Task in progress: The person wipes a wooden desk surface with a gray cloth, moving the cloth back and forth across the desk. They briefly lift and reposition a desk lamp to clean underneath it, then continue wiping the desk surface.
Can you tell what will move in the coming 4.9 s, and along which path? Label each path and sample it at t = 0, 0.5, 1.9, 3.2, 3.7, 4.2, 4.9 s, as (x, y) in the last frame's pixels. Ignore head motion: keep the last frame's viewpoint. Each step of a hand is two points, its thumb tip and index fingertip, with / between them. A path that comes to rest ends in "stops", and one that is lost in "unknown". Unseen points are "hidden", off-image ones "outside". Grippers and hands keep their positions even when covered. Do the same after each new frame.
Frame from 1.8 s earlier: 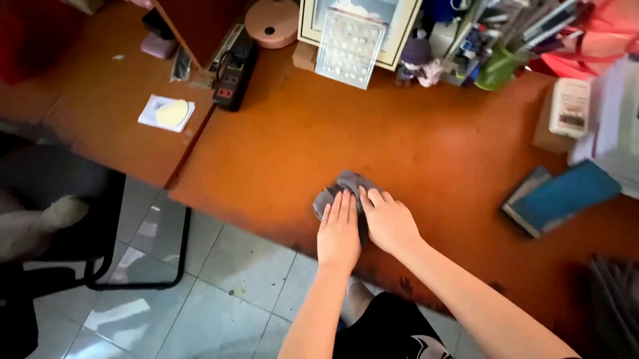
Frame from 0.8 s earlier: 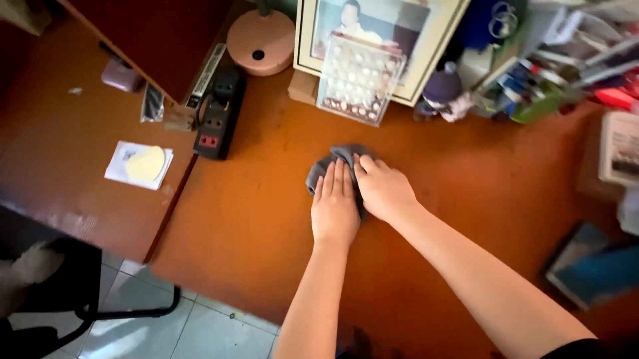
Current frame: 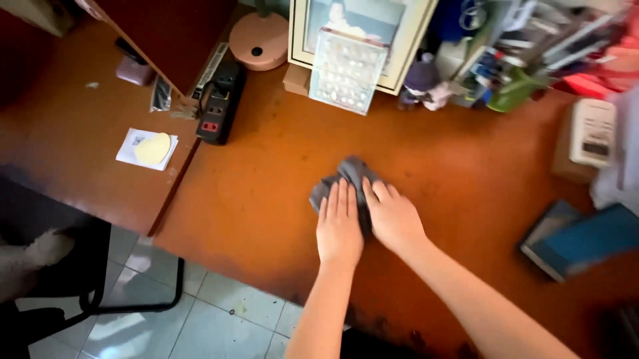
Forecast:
small gray wiping cloth: (347, 185) (398, 274) (389, 154) (423, 201) (422, 124) (429, 190) (447, 288)
left hand: (350, 219)/(350, 187) (400, 312)/(404, 278) (396, 186)/(392, 156) (418, 232)/(425, 201) (416, 156)/(422, 123) (422, 225)/(429, 192) (434, 329)/(447, 289)
right hand: (378, 212)/(368, 184) (433, 312)/(422, 276) (413, 171)/(406, 149) (444, 224)/(440, 195) (442, 140)/(438, 113) (447, 211)/(445, 184) (467, 319)/(463, 285)

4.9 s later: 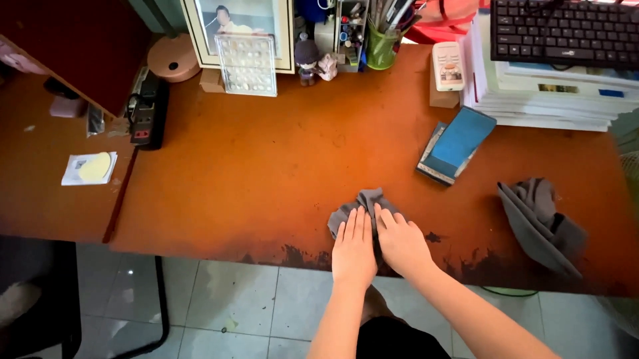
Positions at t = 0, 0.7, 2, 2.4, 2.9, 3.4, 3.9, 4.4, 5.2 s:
small gray wiping cloth: (366, 215) (348, 107) (359, 145) (352, 91) (355, 90) (367, 135) (361, 94) (355, 84) (363, 114)
left hand: (365, 251)/(367, 216) (350, 133)/(350, 106) (360, 174)/(360, 145) (353, 119)/(354, 91) (361, 119)/(356, 89) (368, 170)/(367, 139) (367, 126)/(362, 97) (362, 104)/(355, 78) (370, 142)/(365, 115)
right hand: (388, 235)/(377, 209) (368, 123)/(360, 102) (378, 159)/(372, 146) (369, 105)/(366, 91) (375, 100)/(370, 88) (388, 150)/(379, 130) (381, 103)/(375, 93) (374, 85)/(364, 72) (383, 120)/(375, 108)

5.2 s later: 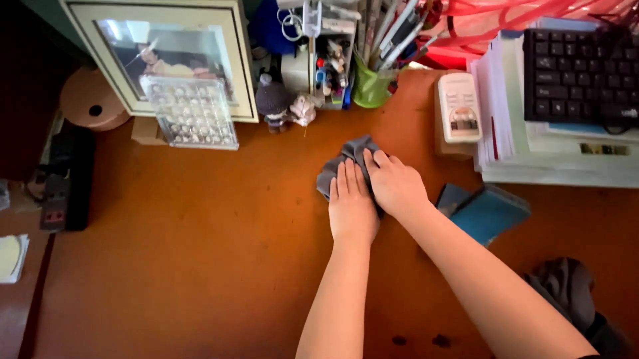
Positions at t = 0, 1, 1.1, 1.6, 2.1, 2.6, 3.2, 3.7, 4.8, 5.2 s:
small gray wiping cloth: (354, 167) (356, 173) (357, 185) (342, 150) (342, 135) (370, 180) (353, 123) (367, 184) (370, 120) (362, 208)
left hand: (364, 201)/(356, 167) (368, 208)/(358, 175) (366, 220)/(358, 189) (357, 188)/(341, 153) (357, 170)/(342, 136) (380, 220)/(372, 184) (369, 147)/(354, 119) (373, 225)/(365, 189) (369, 160)/(370, 120) (362, 253)/(362, 211)
right hand: (379, 177)/(369, 158) (382, 184)/(367, 163) (382, 197)/(365, 175) (361, 155)/(349, 135) (364, 141)/(352, 121) (393, 192)/(383, 166) (376, 126)/(360, 107) (388, 200)/(382, 174) (393, 130)/(389, 108) (382, 223)/(380, 197)

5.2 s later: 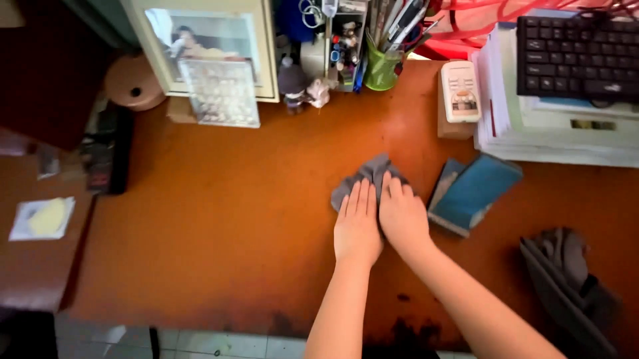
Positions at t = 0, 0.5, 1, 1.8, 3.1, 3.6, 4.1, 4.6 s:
small gray wiping cloth: (371, 185) (365, 262) (354, 201) (343, 192) (274, 172) (273, 213) (272, 290) (244, 232)
left hand: (370, 226)/(371, 188) (364, 307)/(364, 266) (357, 239)/(356, 201) (348, 235)/(342, 196) (279, 209)/(274, 172) (281, 253)/(271, 218) (287, 336)/(271, 298) (264, 267)/(244, 235)
right hand: (390, 200)/(388, 176) (382, 280)/(378, 251) (373, 211)/(369, 188) (361, 205)/(355, 179) (297, 178)/(287, 155) (298, 222)/(285, 197) (298, 297)/(282, 271) (262, 238)/(249, 214)

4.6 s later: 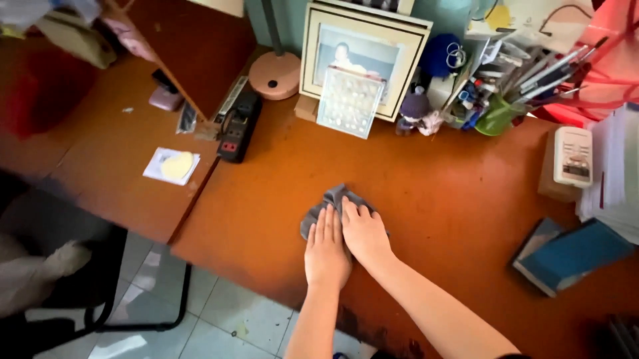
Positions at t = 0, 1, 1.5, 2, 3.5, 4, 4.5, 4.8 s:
small gray wiping cloth: (336, 211) (329, 218) (326, 280) (307, 221) (294, 274) (282, 249) (245, 187) (252, 214)
left hand: (348, 246)/(337, 213) (338, 252)/(327, 221) (337, 321)/(327, 284) (319, 253)/(308, 222) (310, 310)/(295, 278) (298, 281)/(284, 251) (261, 210)/(245, 187) (265, 245)/(252, 217)
right hand: (349, 221)/(344, 197) (345, 228)/(337, 205) (346, 291)/(338, 264) (325, 229)/(315, 206) (314, 286)/(304, 262) (300, 257)/(288, 235) (261, 188)/(249, 171) (268, 217)/(255, 200)

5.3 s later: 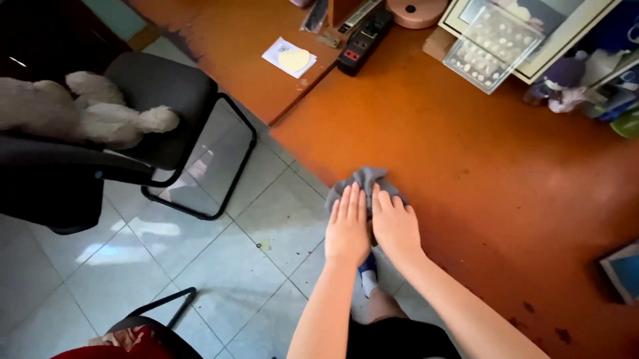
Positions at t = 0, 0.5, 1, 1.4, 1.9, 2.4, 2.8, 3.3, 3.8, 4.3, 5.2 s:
small gray wiping cloth: (364, 192) (353, 162) (323, 88) (326, 106) (334, 171) (322, 115) (316, 89) (350, 151) (379, 175) (393, 73) (415, 198)
left hand: (369, 225)/(362, 193) (360, 196)/(353, 166) (329, 118)/(321, 93) (335, 134)/(324, 108) (338, 202)/(332, 171) (324, 152)/(321, 119) (317, 117)/(315, 90) (350, 181)/(349, 152) (375, 200)/(378, 171) (388, 96)/(390, 71) (409, 228)/(413, 195)
right hand: (380, 212)/(377, 184) (368, 171)/(363, 151) (334, 95)/(328, 76) (340, 116)/(332, 96) (351, 182)/(343, 161) (333, 125)/(330, 106) (326, 96)/(322, 77) (365, 167)/(360, 144) (394, 193)/(392, 169) (405, 86)/(405, 67) (430, 223)/(429, 195)

